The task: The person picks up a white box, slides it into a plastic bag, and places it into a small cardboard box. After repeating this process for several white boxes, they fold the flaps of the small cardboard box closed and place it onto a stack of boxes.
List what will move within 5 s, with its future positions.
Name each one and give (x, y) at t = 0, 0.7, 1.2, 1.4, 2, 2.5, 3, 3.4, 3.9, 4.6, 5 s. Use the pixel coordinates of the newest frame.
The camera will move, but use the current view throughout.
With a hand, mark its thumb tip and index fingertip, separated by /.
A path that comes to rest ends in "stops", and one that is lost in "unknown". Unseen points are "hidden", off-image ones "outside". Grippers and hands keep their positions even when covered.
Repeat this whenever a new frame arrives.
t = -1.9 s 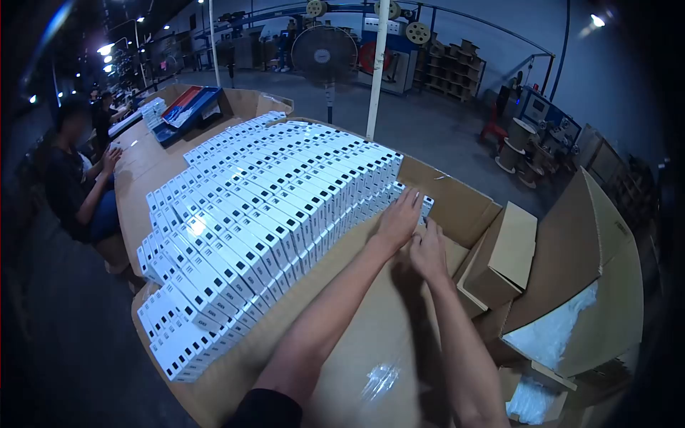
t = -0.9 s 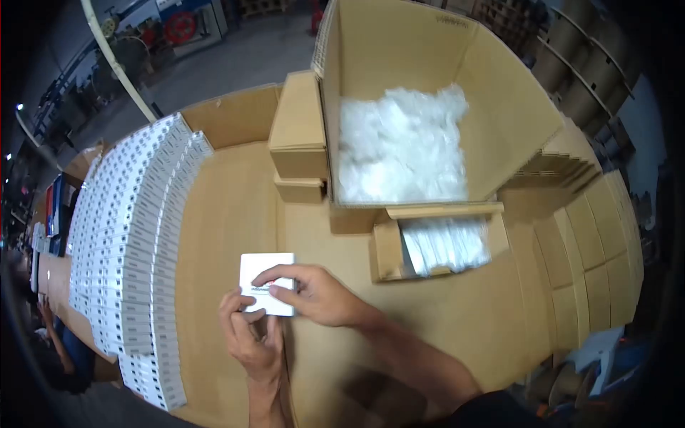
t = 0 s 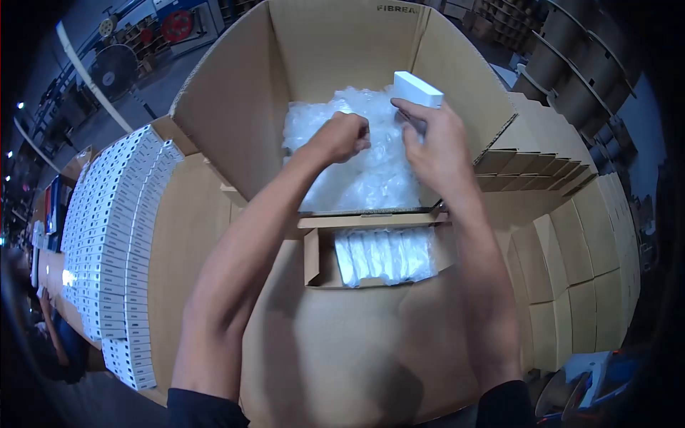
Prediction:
small white box: (417, 98) (444, 304) (381, 401) (388, 394) (394, 395) (409, 381) (408, 373) (428, 371) (416, 399) (423, 371) (384, 388)
clear plastic bag: (362, 144) (375, 324) (356, 423) (352, 405) (373, 417) (365, 385) (363, 389) (362, 404) (357, 407) (358, 400) (350, 400)
left hand: (367, 148)/(361, 138) (359, 340)/(353, 311) (319, 410)/(330, 403) outside/(296, 421) (375, 419)/(370, 415) (304, 383)/(283, 363) (352, 405)/(334, 385) (362, 412)/(348, 396) (357, 411)/(342, 398) (359, 407)/(341, 391) (351, 406)/(316, 384)
right hand: (400, 131)/(398, 108) (402, 338)/(411, 333) (365, 425)/(367, 410) (368, 415)/(372, 404) (371, 420)/(383, 409) (384, 400)/(391, 397) (389, 395)/(390, 392) (432, 384)/(439, 372) (428, 402)/(430, 406) (428, 385)/(418, 389) (371, 401)/(378, 392)

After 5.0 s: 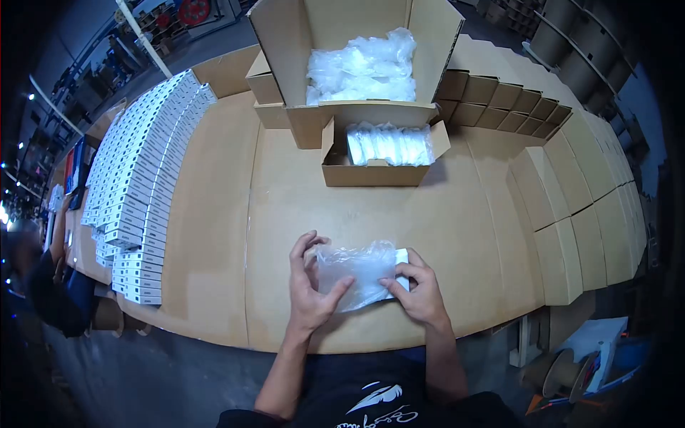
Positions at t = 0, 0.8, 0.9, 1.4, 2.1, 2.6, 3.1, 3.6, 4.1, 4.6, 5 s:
small white box: (392, 270) (395, 277) (396, 278) (396, 271) (377, 231) (371, 263) (354, 265) (362, 272) (365, 282) stops
clear plastic bag: (356, 275) (363, 287) (360, 287) (351, 268) (365, 289) (366, 287) (357, 285) (359, 273) (365, 285) stops
left hand: (357, 277)/(324, 239) (348, 282)/(347, 276) (347, 272)/(351, 262) (361, 296)/(334, 252) (370, 306)/(354, 274) (370, 302)/(355, 269) (326, 272)/(342, 263) (323, 272)/(336, 246) (350, 279)/(356, 275) (332, 263)/(347, 265) (360, 282)/(354, 259)
right hand: (378, 285)/(385, 275) (386, 291)/(390, 282) (386, 293)/(391, 284) (387, 282)/(390, 279) (402, 242)/(421, 228) (389, 249)/(398, 239) (393, 263)/(393, 249) (392, 282)/(396, 264) (384, 291)/(379, 282) (376, 292)/(371, 275) (376, 289)/(374, 270)

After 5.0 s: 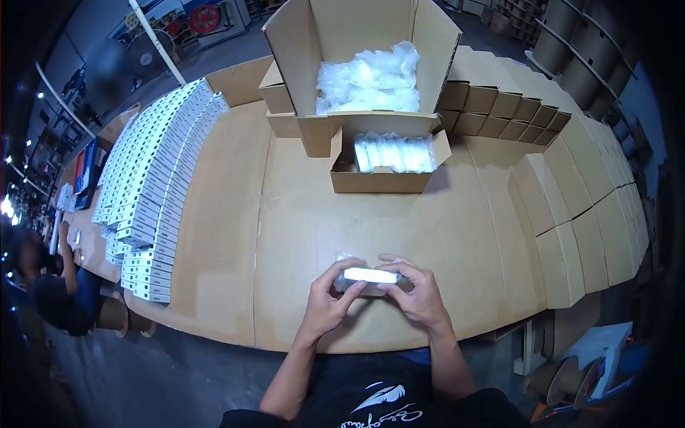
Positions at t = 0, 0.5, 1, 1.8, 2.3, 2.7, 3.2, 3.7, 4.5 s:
small white box: (369, 279) (378, 246) (350, 144) (347, 158) (352, 153) stops
clear plastic bag: (367, 279) (375, 247) (349, 141) (348, 156) (354, 152) stops
small white box: (133, 239) (133, 239) (133, 239) (133, 239) (133, 239) (132, 239) (133, 238) (138, 265) (402, 60)
left hand: (365, 280)/(360, 258) (347, 235)/(345, 213) (342, 192)/(326, 164) (341, 213)/(322, 174) (177, 268)/(140, 264) (145, 241)/(103, 249) (140, 239)/(107, 243) (147, 269)/(121, 277) (331, 77)/(332, 74)
right hand: (380, 287)/(378, 270) (399, 252)/(398, 239) (355, 161)/(359, 147) (347, 175)/(357, 164) (259, 206)/(247, 162) (149, 244)/(120, 232) (150, 228)/(127, 222) (146, 251)/(133, 219) (397, 73)/(387, 64)

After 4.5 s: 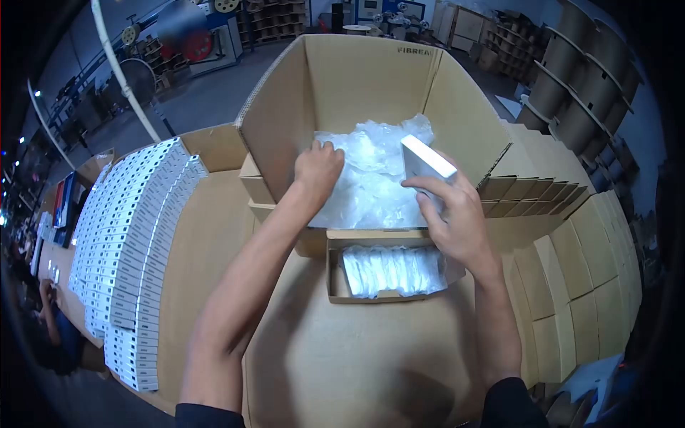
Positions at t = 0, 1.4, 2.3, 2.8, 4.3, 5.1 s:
small white box: (428, 168) (383, 378) (401, 389) (395, 390) (412, 380) (407, 384)
clear plastic bag: (334, 153) (359, 424) (364, 404) (372, 417) (365, 382) (370, 404)
left hand: (328, 164)/(329, 159) (354, 400)/(344, 397) (341, 412)/(341, 412) (374, 419)/(382, 411) (368, 416)/(358, 378) (373, 415)/(360, 392)
right hand: (425, 196)/(413, 182) (393, 398)/(383, 381) (383, 420)/(381, 400) (379, 417)/(384, 411) (393, 402)/(397, 400) (427, 404)/(458, 387)

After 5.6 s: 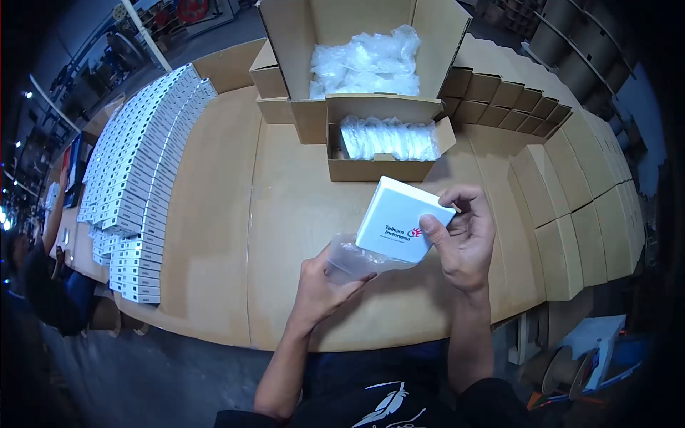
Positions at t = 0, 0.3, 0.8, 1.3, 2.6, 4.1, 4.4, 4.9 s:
small white box: (402, 220) (415, 219) (375, 228) (366, 237) (389, 231) (384, 255) (372, 212) (335, 119)
clear plastic bag: (362, 261) (363, 259) (370, 265) (366, 272) (379, 231) (375, 257) (362, 213) (333, 115)
left hand: (372, 275)/(360, 248) (372, 275)/(359, 250) (378, 272)/(363, 239) (328, 244)/(348, 236) (349, 225)/(351, 201) (375, 265)/(372, 250) (353, 222)/(343, 205) (329, 184)/(324, 151)
right hand: (424, 218)/(442, 199) (431, 213)/(447, 192) (391, 215)/(385, 201) (384, 218)/(389, 203) (393, 238)/(395, 215) (400, 258)/(403, 237) (395, 221)/(394, 204) (341, 131)/(346, 121)

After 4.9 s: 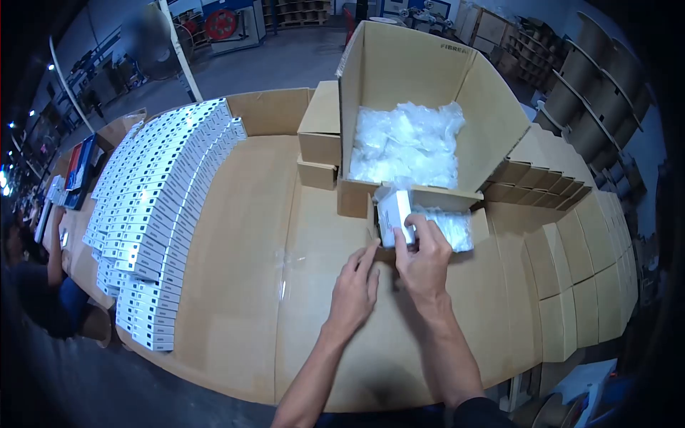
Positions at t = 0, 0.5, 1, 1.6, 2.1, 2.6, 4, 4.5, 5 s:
small white box: (395, 217) (379, 220) (382, 227) stops
clear plastic bag: (394, 212) (380, 217) (383, 225) stops
small white box: (134, 271) (134, 271) (134, 271) (134, 271) (127, 299) (247, 317) (451, 132) (499, 175) (466, 316)
clear plastic bag: hidden hidden hidden hidden hidden hidden (406, 128) (455, 180) (419, 334)
left hand: (375, 272)/(375, 241) (365, 268)/(365, 239) (325, 292)/(309, 254) (153, 279)/(107, 273) (141, 304)/(101, 298) (277, 337)/(229, 334) (415, 120)/(399, 123) (419, 152)/(400, 140) (390, 326)/(391, 326)
right hand: (399, 231)/(407, 222) (376, 242)/(378, 229) (381, 272)/(380, 233) (183, 290)/(147, 265) (157, 268)/(126, 251) (260, 328)/(249, 299) (439, 154)/(443, 141) (477, 194)/(480, 193) (445, 346)/(440, 343)

